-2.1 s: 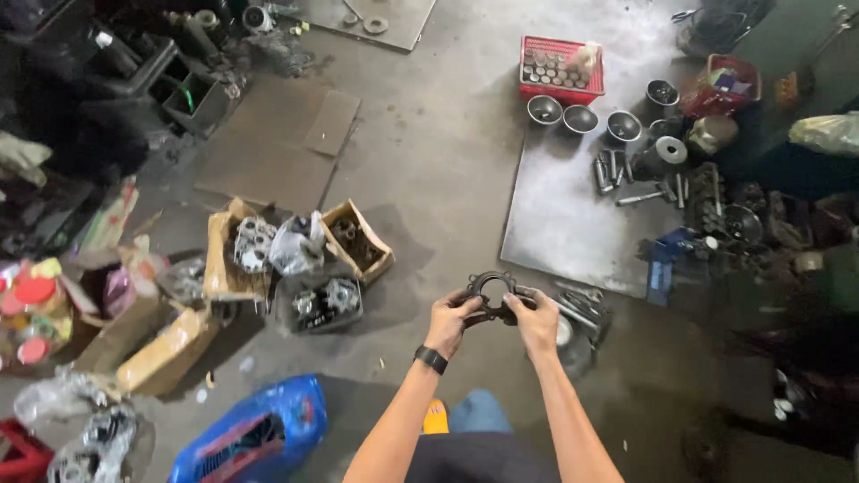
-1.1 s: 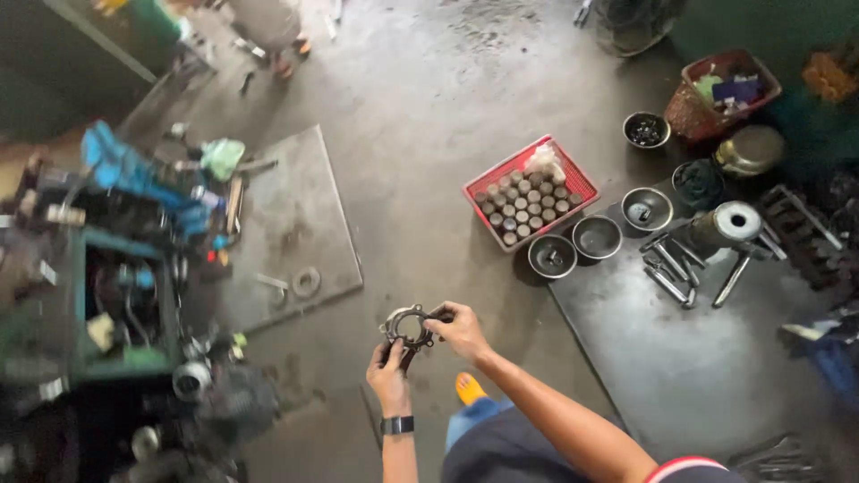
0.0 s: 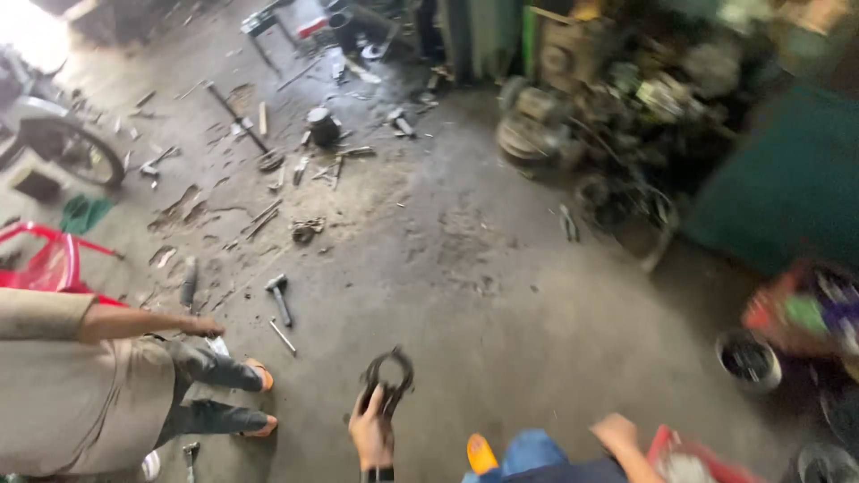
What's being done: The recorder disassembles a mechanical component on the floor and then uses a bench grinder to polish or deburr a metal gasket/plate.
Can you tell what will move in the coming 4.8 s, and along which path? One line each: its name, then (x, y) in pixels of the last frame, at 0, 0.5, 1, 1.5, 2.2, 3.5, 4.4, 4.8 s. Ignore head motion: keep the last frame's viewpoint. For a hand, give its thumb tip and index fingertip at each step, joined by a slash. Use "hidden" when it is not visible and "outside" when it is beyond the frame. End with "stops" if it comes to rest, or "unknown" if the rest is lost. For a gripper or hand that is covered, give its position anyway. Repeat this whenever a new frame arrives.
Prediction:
metal ring plate with bolt tabs: (389, 374) (390, 144) (325, 62) (281, 12) outside (94, 15) (81, 41) (83, 41)
left hand: (376, 392)/(375, 382) (377, 148)/(378, 147) (313, 63)/(313, 65) (270, 9)/(271, 12) (226, 4)/(227, 6) (93, 13)/(96, 15) (77, 40)/(78, 44) (74, 40)/(76, 44)
right hand: (590, 427)/(599, 426) (518, 224)/(523, 230) (340, 59)/(341, 69) (290, 15)/(292, 18) outside outside outside (101, 8)/(104, 10)

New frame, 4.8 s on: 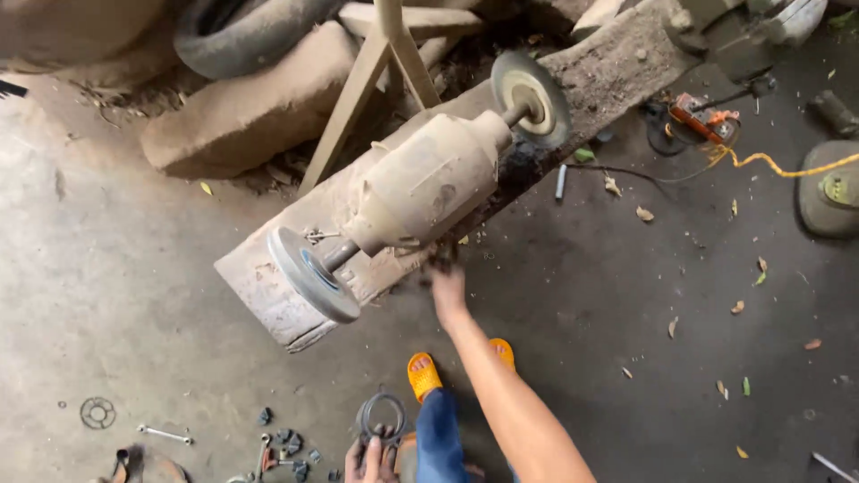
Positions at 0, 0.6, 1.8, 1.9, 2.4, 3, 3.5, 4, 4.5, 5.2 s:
metal ring plate with bolt tabs: (383, 417) (463, 327) (567, 230) (564, 221) (586, 154) (579, 157) (591, 169) (584, 153) (561, 179) (578, 162)
left hand: (373, 444)/(366, 435) (439, 341)/(429, 332) (547, 234)/(548, 234) (544, 229)/(546, 232) (573, 177)/(577, 173) (570, 184)/(576, 180) (581, 190)/(586, 192) (585, 181)/(590, 179) (556, 200)/(559, 201) (566, 176)/(573, 181)
right hand: (424, 264)/(423, 256) (499, 327)/(497, 332) (584, 241)/(573, 240) (586, 232)/(576, 230) (599, 140)/(602, 146) (586, 141)/(589, 145) (597, 173)/(600, 177) (590, 140)/(593, 141) (581, 174)/(587, 175) (585, 157)/(582, 164)

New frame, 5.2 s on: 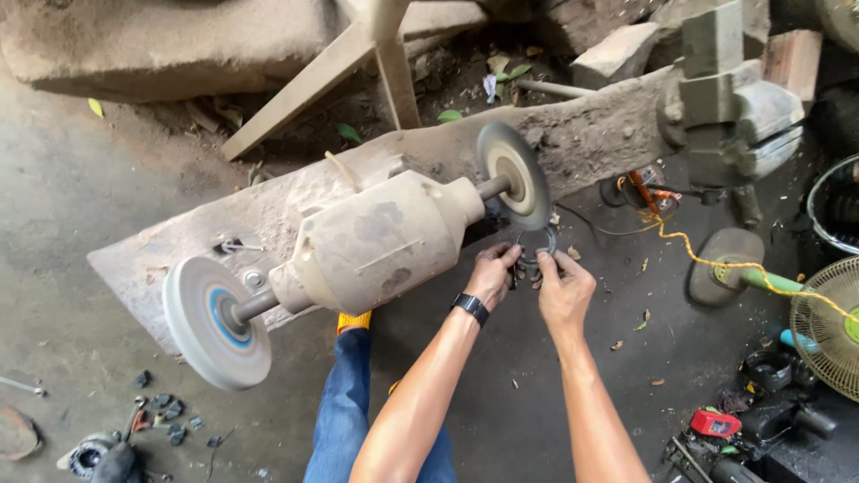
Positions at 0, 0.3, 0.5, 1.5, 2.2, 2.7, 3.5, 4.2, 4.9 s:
metal ring plate with bolt tabs: (534, 246) (537, 242) (533, 244) (537, 245) (511, 261) (547, 245) (523, 257) (548, 243) (534, 253)
left hand: (519, 248)/(524, 253) (522, 249)/(528, 248) (519, 253)/(528, 254) (522, 253)/(529, 252) (494, 273)/(496, 269) (535, 256)/(541, 255) (513, 269)/(517, 268) (534, 251)/(538, 246) (517, 266)/(521, 261)
right hand: (543, 255)/(538, 256) (547, 249)/(546, 246) (543, 248)/(546, 247) (549, 250)/(551, 243) (535, 272)/(531, 265) (561, 256)/(562, 256) (543, 257)/(546, 258) (559, 256)/(559, 251) (546, 258)/(549, 250)

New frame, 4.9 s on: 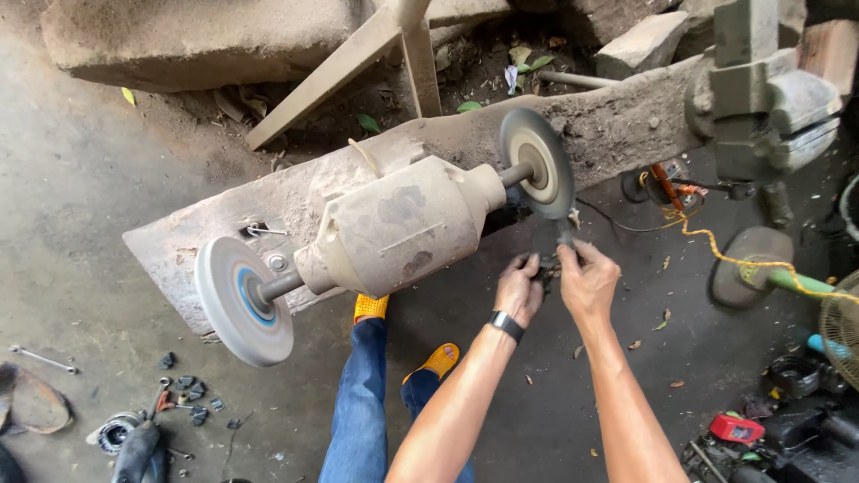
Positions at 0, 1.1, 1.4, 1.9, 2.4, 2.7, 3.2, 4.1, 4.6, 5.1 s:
metal ring plate with bolt tabs: (553, 243) (564, 238) (565, 237) (539, 271) (566, 233) (540, 260) (565, 236) (535, 280) (564, 232) (539, 275)
left hand: (534, 256)/(538, 251) (546, 244)/(554, 244) (547, 243)/(554, 243) (520, 272)/(523, 269) (557, 246)/(562, 244) (521, 270)/(522, 266) (551, 243)/(555, 244) (514, 275)/(522, 279) (546, 238)/(553, 233) (518, 277)/(520, 275)
right hand: (565, 246)/(569, 239) (575, 247)/(577, 239) (576, 244)/(577, 234) (561, 284)/(558, 273) (582, 236)/(585, 225) (561, 256)/(565, 246) (585, 241)/(587, 235) (571, 299)/(564, 283) (577, 235)/(578, 231) (551, 277)/(548, 272)

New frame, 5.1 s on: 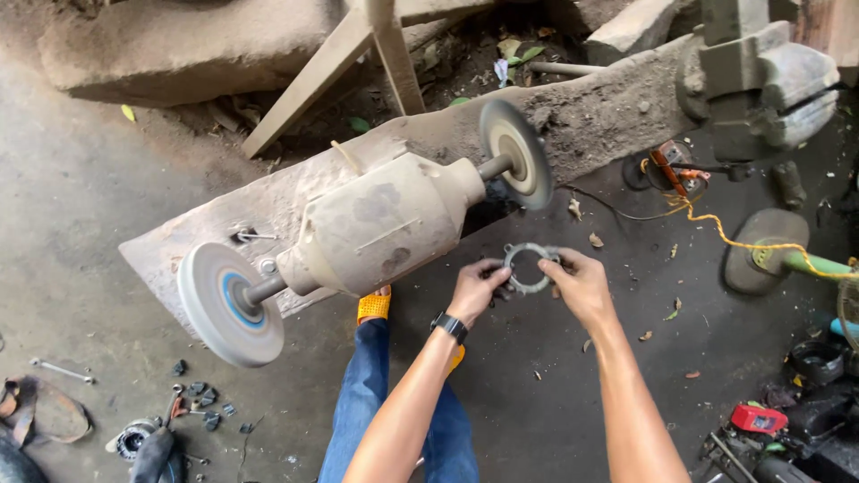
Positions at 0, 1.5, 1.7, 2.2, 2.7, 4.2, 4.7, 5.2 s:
metal ring plate with bolt tabs: (529, 267) (543, 221) (529, 235) (552, 235) (531, 265) (573, 340) (546, 252) (550, 232)
left hand: (508, 270)/(511, 268) (531, 229)/(538, 228) (517, 245)/(524, 246) (531, 238)/(537, 242) (493, 286)/(488, 271) (482, 302)/(490, 270) (525, 250)/(532, 255) (532, 235)/(539, 236)
right hand: (539, 268)/(537, 264) (552, 221)/(555, 219) (548, 230)/(552, 228) (550, 255)/(554, 246) (546, 270)/(542, 270) (567, 345)/(562, 337) (562, 259)/(559, 258) (561, 238)/(558, 239)

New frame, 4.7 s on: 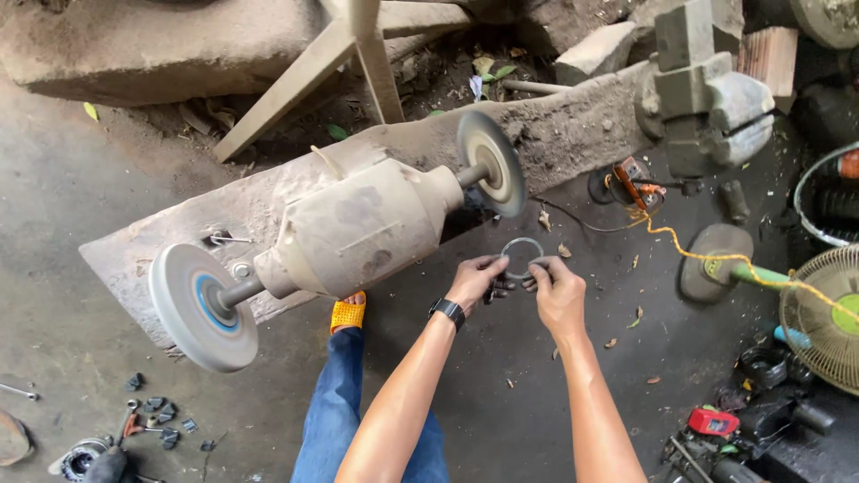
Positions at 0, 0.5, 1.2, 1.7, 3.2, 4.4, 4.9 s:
metal ring plate with bolt tabs: (522, 259) (526, 240) (501, 243) (529, 229) (515, 229) stops
left hand: (502, 257)/(509, 263) (509, 243)/(515, 244) (487, 251)/(493, 250) (510, 236)/(514, 236) (504, 231)/(506, 232) (504, 235)/(504, 239) (498, 240)/(501, 243)
right hand: (538, 265)/(534, 264) (537, 245)/(534, 246) (520, 242)/(524, 240) (538, 237)/(534, 232) (529, 229)/(531, 226) (530, 233)/(533, 226) (523, 229)/(528, 230)

